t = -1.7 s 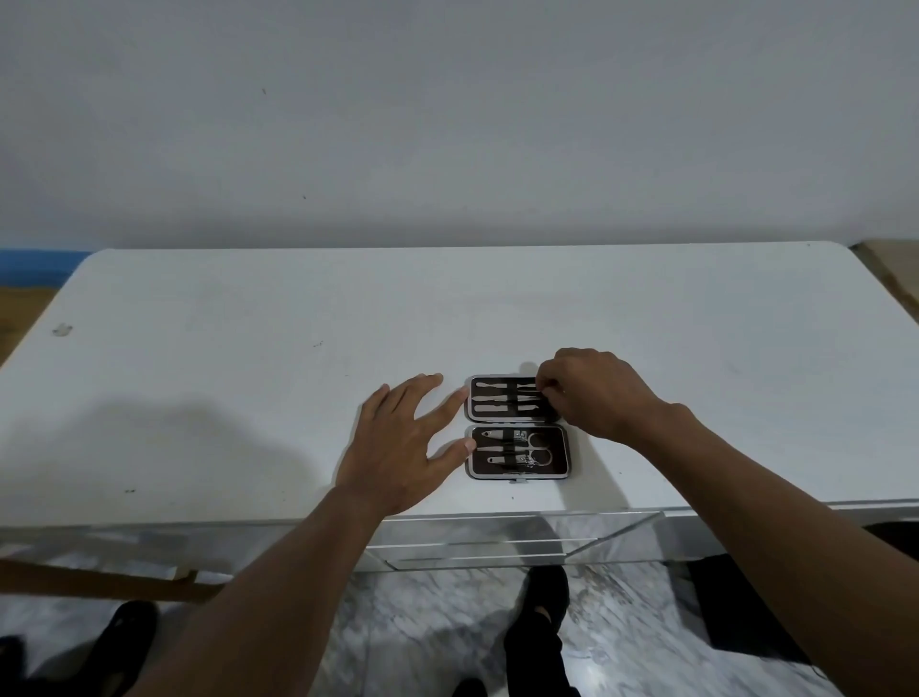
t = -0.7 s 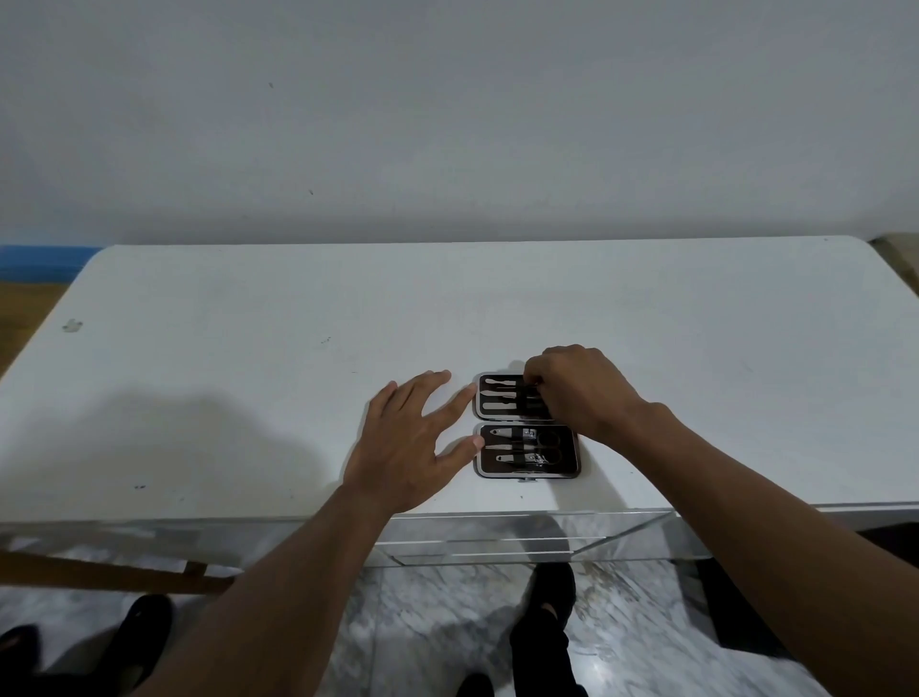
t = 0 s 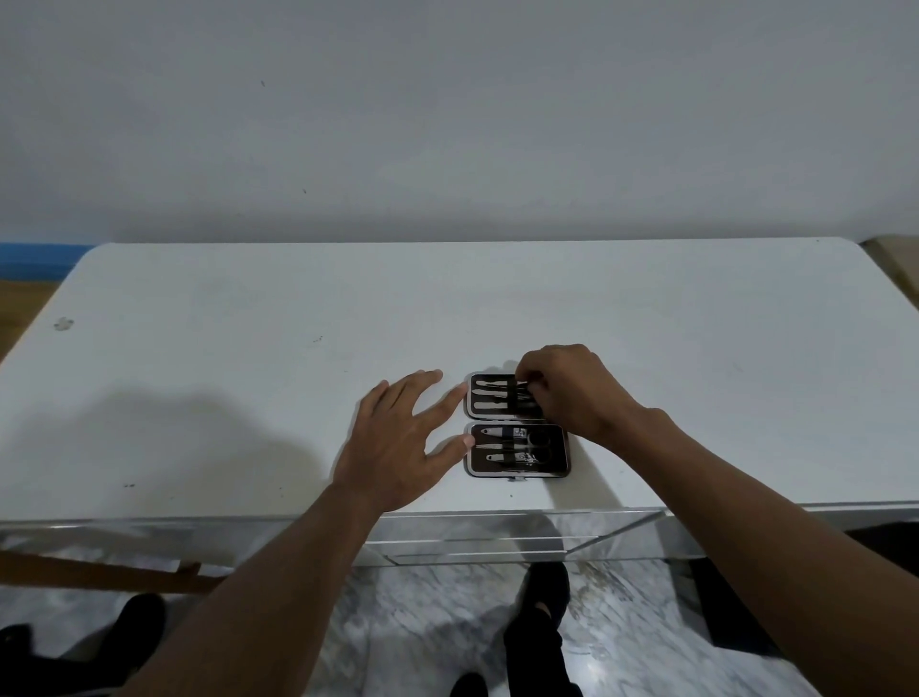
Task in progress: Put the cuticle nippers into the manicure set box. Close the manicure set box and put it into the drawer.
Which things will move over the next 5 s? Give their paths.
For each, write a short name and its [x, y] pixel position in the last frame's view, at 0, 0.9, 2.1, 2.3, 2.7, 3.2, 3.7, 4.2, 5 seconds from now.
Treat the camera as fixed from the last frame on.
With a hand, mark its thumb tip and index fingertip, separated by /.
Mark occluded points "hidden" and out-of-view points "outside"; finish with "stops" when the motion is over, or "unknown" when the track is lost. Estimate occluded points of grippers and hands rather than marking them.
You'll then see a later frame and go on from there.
white drawer: [467, 530] [467, 530] [467, 530] [467, 530] [467, 530] [467, 530] [467, 530] [495, 549] outside
left hand: [464, 433]/[460, 384] [460, 434]/[459, 435] [485, 407]/[480, 431] [475, 440]/[474, 413] [479, 451]/[467, 419] [481, 446]/[467, 415] [468, 571]/[472, 544] [476, 577]/[442, 535] outside
right hand: [543, 378]/[522, 381] [577, 439]/[571, 424] [567, 406]/[564, 407] [566, 441]/[555, 416] [556, 450]/[551, 429] [557, 442]/[551, 417] [547, 565]/[545, 535] [538, 559]/[542, 517] outside

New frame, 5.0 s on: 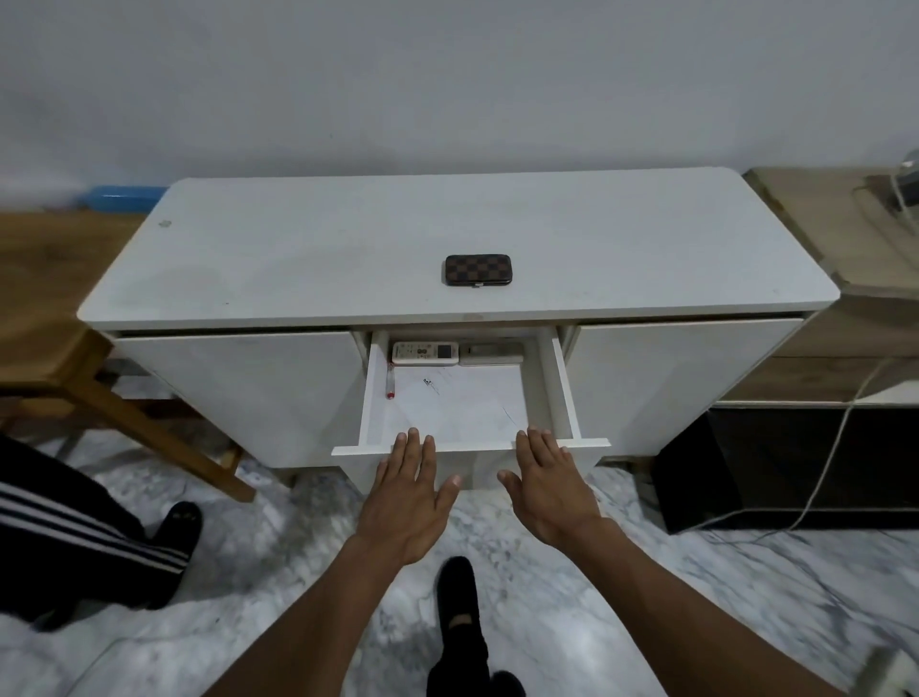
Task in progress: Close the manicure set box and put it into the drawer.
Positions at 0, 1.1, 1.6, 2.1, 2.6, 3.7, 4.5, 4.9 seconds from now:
brown checkered manicure set box: [478, 269] [472, 266] [469, 275] [477, 337] [473, 385] [465, 382] [470, 393] [470, 393]
left hand: [457, 477]/[426, 431] [435, 294]/[420, 271] [428, 294]/[418, 273] [429, 306]/[416, 276] [429, 306]/[417, 280] [432, 314]/[420, 284] [437, 500]/[415, 445] [429, 501]/[414, 434]
right hand: [504, 467]/[521, 430] [464, 283]/[476, 257] [462, 285]/[474, 258] [474, 351]/[485, 321] [472, 398]/[480, 371] [472, 381]/[481, 370] [496, 498]/[517, 442] [497, 489]/[511, 430]

